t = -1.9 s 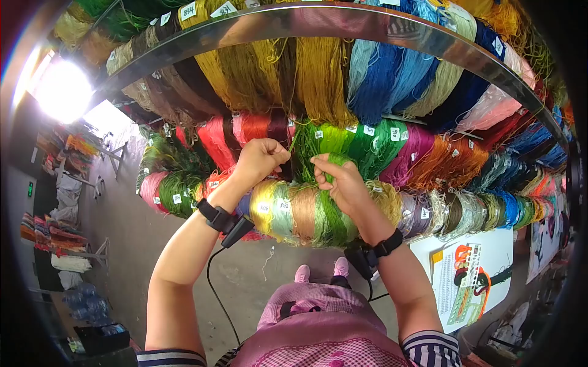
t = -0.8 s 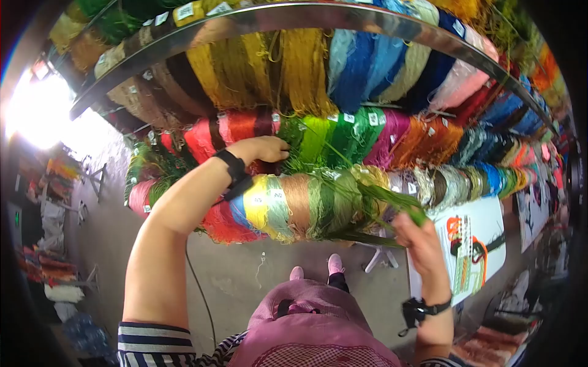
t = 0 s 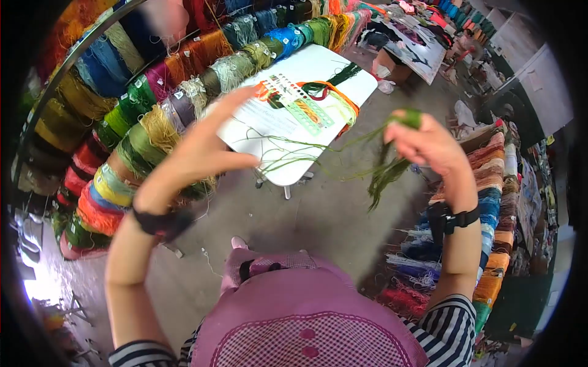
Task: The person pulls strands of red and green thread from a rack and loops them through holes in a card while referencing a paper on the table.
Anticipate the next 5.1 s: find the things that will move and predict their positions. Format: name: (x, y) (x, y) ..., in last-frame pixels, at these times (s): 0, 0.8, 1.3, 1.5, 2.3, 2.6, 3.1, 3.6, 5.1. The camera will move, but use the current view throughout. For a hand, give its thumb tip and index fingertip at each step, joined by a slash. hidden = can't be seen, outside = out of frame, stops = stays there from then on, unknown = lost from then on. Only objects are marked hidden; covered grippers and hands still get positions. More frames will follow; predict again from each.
olive green thread skein: (397, 142) (433, 139) (395, 83) (401, 76) (390, 64) (394, 90) (359, 63) (373, 70) (347, 57)
left hand: (255, 160)/(255, 90) (257, 120)/(256, 118) (404, 107)/(400, 98) (373, 87)/(370, 101) (236, 117)/(239, 127) (162, 163)/(158, 167) (333, 55)/(328, 57) (222, 86)/(219, 88) (248, 98)/(233, 100)
right hand: (391, 126)/(390, 139) (457, 110)/(453, 115) (399, 82)/(402, 80) (416, 75)/(417, 75) (442, 44)/(444, 50) (450, 67)/(454, 71) (354, 37)/(351, 40) (387, 57)/(386, 59) (351, 41)/(350, 42)

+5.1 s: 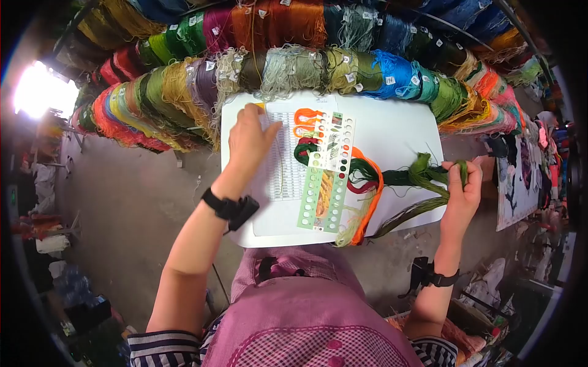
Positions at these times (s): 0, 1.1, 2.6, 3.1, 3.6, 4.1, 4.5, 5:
olive green thread skein: (432, 182) (351, 182) (348, 181) (324, 171) (317, 168) (342, 188) (329, 191) (315, 184)
perforated thread organizer card with threads: (326, 172) (326, 172) (347, 190) (349, 188) (345, 185) (344, 200) (340, 202) (338, 200)
left hand: (277, 123)/(260, 113) (291, 158)/(289, 119) (332, 175)/(335, 172) (302, 169)/(304, 173) (291, 160)/(305, 163) (329, 193)/(336, 190) (325, 199)/(322, 195) (305, 187)/(305, 184)
right hand: (457, 167)/(455, 166) (340, 169)/(340, 164) (336, 187)/(342, 176) (344, 184)/(352, 174) (335, 186)/(341, 180) (340, 187)/(341, 161) (337, 192)/(325, 176) (338, 192)/(327, 176)

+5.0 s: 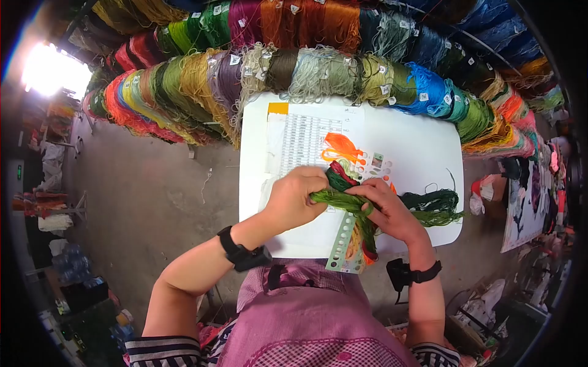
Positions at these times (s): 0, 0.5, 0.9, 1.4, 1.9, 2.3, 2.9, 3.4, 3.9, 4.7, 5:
olive green thread skein: (340, 200) (296, 170) (306, 192) (290, 190) (299, 189) (303, 188) (341, 205) (335, 198) (275, 196) (345, 232) (348, 237)
perforated thread organizer card with threads: (358, 216) (359, 214) (361, 216) (360, 217) (365, 217) (363, 216) (370, 220) (375, 225) (376, 228) (379, 250) (382, 239)
left hand: (330, 203)/(329, 200) (238, 163)/(256, 138) (249, 172)/(251, 167) (350, 209)/(332, 194) (347, 220)/(335, 198) (345, 214)/(337, 197) (334, 214)/(334, 206) (311, 193)/(310, 189) (355, 205)/(353, 204) (341, 236)/(333, 240) (344, 239)/(341, 242)
right hand: (362, 210)/(352, 192) (362, 210)/(353, 193) (355, 218)/(355, 199) (349, 210)/(349, 200) (358, 210)/(361, 201) (357, 210)/(366, 201) (348, 218)/(350, 208) (356, 217)/(360, 208) (391, 208)/(403, 200) (403, 229)/(409, 207) (394, 222)/(397, 201)

